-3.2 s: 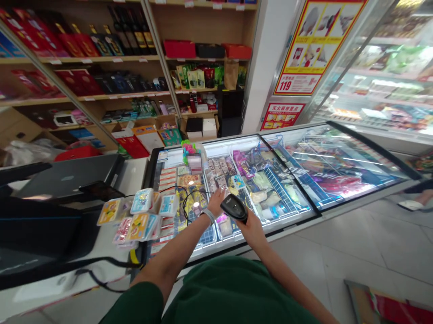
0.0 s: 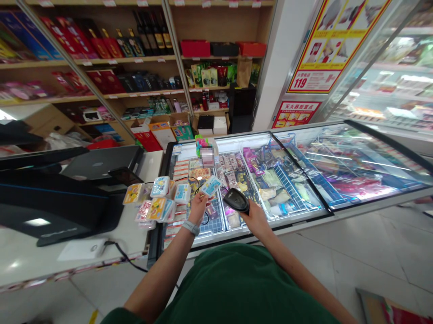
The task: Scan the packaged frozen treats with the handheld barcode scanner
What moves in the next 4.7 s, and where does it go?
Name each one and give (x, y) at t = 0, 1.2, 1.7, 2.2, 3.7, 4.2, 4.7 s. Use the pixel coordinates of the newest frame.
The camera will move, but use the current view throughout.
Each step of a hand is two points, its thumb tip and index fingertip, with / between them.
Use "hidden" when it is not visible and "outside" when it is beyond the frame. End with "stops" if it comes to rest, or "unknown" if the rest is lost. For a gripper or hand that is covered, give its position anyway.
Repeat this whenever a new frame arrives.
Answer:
black handheld barcode scanner: (237, 201) (235, 202) (231, 196) (190, 208) (159, 237) (174, 227) (200, 218)
small tub with blue label: (210, 186) (182, 189) (181, 191) (181, 191) hidden (192, 196) (213, 191)
left hand: (210, 195)/(208, 194) (184, 198)/(186, 198) (217, 203)/(217, 200) (202, 212)/(204, 207) (165, 248)/(166, 242) (174, 244)/(175, 226) (194, 235)/(199, 220)
right hand: (242, 211)/(242, 206) (239, 211)/(239, 205) (232, 205)/(233, 199) (202, 223)/(195, 212) unknown

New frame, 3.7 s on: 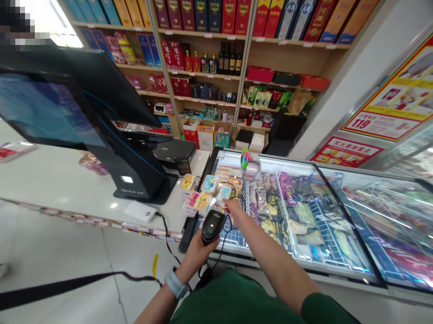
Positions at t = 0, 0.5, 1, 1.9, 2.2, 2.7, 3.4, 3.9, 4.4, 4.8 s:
black handheld barcode scanner: (212, 227) (224, 224) (247, 225) (249, 219) (250, 221) (243, 219) (234, 219) stops
small tub with blue label: hidden (238, 202) (259, 204) (258, 203) (258, 204) (279, 202) (287, 202) stops
small tub with blue label: (223, 194) (223, 194) (223, 194) (223, 194) (223, 194) (223, 194) (223, 194) (223, 194) (229, 196) (235, 198)
left hand: (219, 239)/(216, 234) (223, 239)/(226, 224) (240, 238)/(246, 227) (240, 229)/(246, 221) (241, 231)/(247, 222) (239, 229)/(241, 220) (232, 230)/(233, 221) (229, 231)/(229, 221) stops

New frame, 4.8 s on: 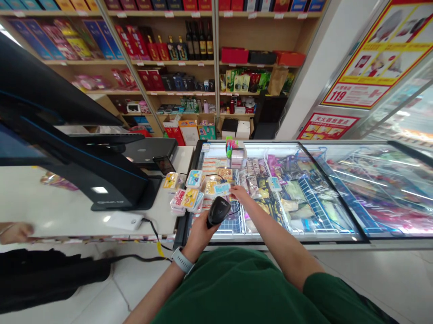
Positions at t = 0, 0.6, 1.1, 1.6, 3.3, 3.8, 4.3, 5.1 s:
black handheld barcode scanner: (218, 212) (230, 205) (231, 205) (231, 204) (225, 209) (221, 210) (224, 209) (237, 208)
small tub with blue label: (223, 189) (244, 189) (244, 188) (244, 188) hidden (276, 182) stops
small tub with yellow label: (210, 186) (210, 186) (210, 186) (210, 186) (210, 186) (210, 186) (222, 188) (249, 192)
left hand: (218, 223)/(217, 212) (230, 218)/(228, 208) (232, 217)/(230, 208) (232, 216)/(229, 208) (216, 223)/(222, 205) (213, 224)/(218, 205) (214, 223)/(219, 204) (226, 219)/(232, 203)
right hand: (227, 190)/(230, 191) (248, 197)/(250, 195) stops

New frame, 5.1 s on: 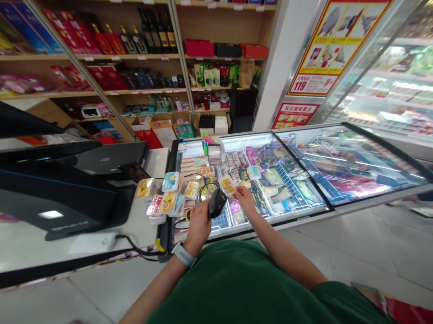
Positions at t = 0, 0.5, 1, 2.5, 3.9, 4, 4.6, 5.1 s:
black handheld barcode scanner: (216, 203) (216, 204) (216, 203) (202, 207) (203, 204) (206, 203) (217, 205) (217, 203)
small tub with yellow label: (227, 185) (226, 185) (226, 185) (254, 171) stops
small tub with yellow label: (191, 189) (191, 189) (191, 189) (191, 189) (225, 183) (227, 184) stops
left hand: (207, 216)/(211, 200) (206, 216)/(210, 200) (207, 216)/(211, 201) (194, 223)/(197, 205) (199, 216)/(200, 202) (202, 215)/(203, 202) (212, 216)/(214, 203) (211, 217)/(214, 203)
right hand: (234, 191)/(236, 189) (233, 190)/(235, 188) (233, 190)/(234, 188) (201, 188)/(203, 181) (229, 190)/(232, 189) (232, 191)/(235, 189) (236, 192)/(239, 190) (235, 192)/(237, 190)

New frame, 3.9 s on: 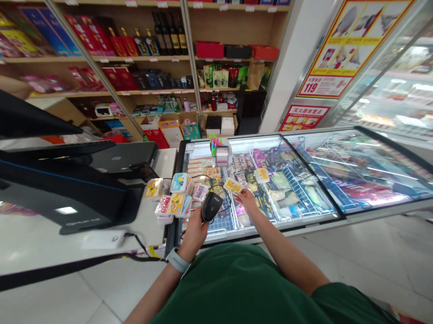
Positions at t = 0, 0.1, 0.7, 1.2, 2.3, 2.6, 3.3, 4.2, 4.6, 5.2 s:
black handheld barcode scanner: (211, 207) (214, 206) (226, 208) (226, 207) (215, 212) (211, 214) (205, 216) (221, 211) stops
small tub with yellow label: (233, 186) (236, 187) (241, 189) (239, 188) (265, 189) stops
small tub with purple label: (200, 192) (200, 192) (200, 192) (200, 192) (200, 192) (200, 192) (200, 192) (237, 192) stops
left hand: (207, 219)/(208, 205) (210, 218)/(211, 204) (221, 220)/(223, 207) (220, 220)/(223, 206) (211, 225)/(213, 210) (208, 228)/(209, 213) (201, 231)/(201, 214) (217, 224)/(219, 210) stops
right hand: (237, 193)/(240, 192) (239, 194)/(243, 193) (244, 196)/(247, 194) (243, 196)/(245, 194) (266, 194)/(268, 197) (240, 191)/(241, 192) (203, 200)/(209, 187) (242, 200)/(242, 197) stops

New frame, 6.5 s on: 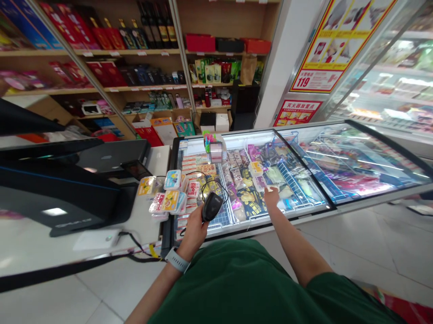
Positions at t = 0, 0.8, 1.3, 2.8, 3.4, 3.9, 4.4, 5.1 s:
black handheld barcode scanner: (211, 207) (199, 213) (202, 211) (215, 206) (215, 207) (214, 209) (207, 209) (192, 213)
small tub with red label: (194, 188) (194, 188) (198, 191) (225, 187) (236, 185) (263, 184) (259, 183) (259, 183)
left hand: (208, 219)/(209, 205) (192, 230)/(195, 209) (196, 225)/(198, 208) (209, 218)/(211, 204) (210, 219)/(211, 206) (209, 221)/(211, 207) (203, 223)/(204, 207) (189, 227)/(188, 210)
right hand: (264, 188)/(267, 187) (193, 196)/(191, 181) (203, 192)/(206, 187) (230, 194)/(232, 191) (240, 192)/(242, 191) (264, 187)/(266, 190) (246, 187)/(246, 189) (172, 191)/(170, 173)

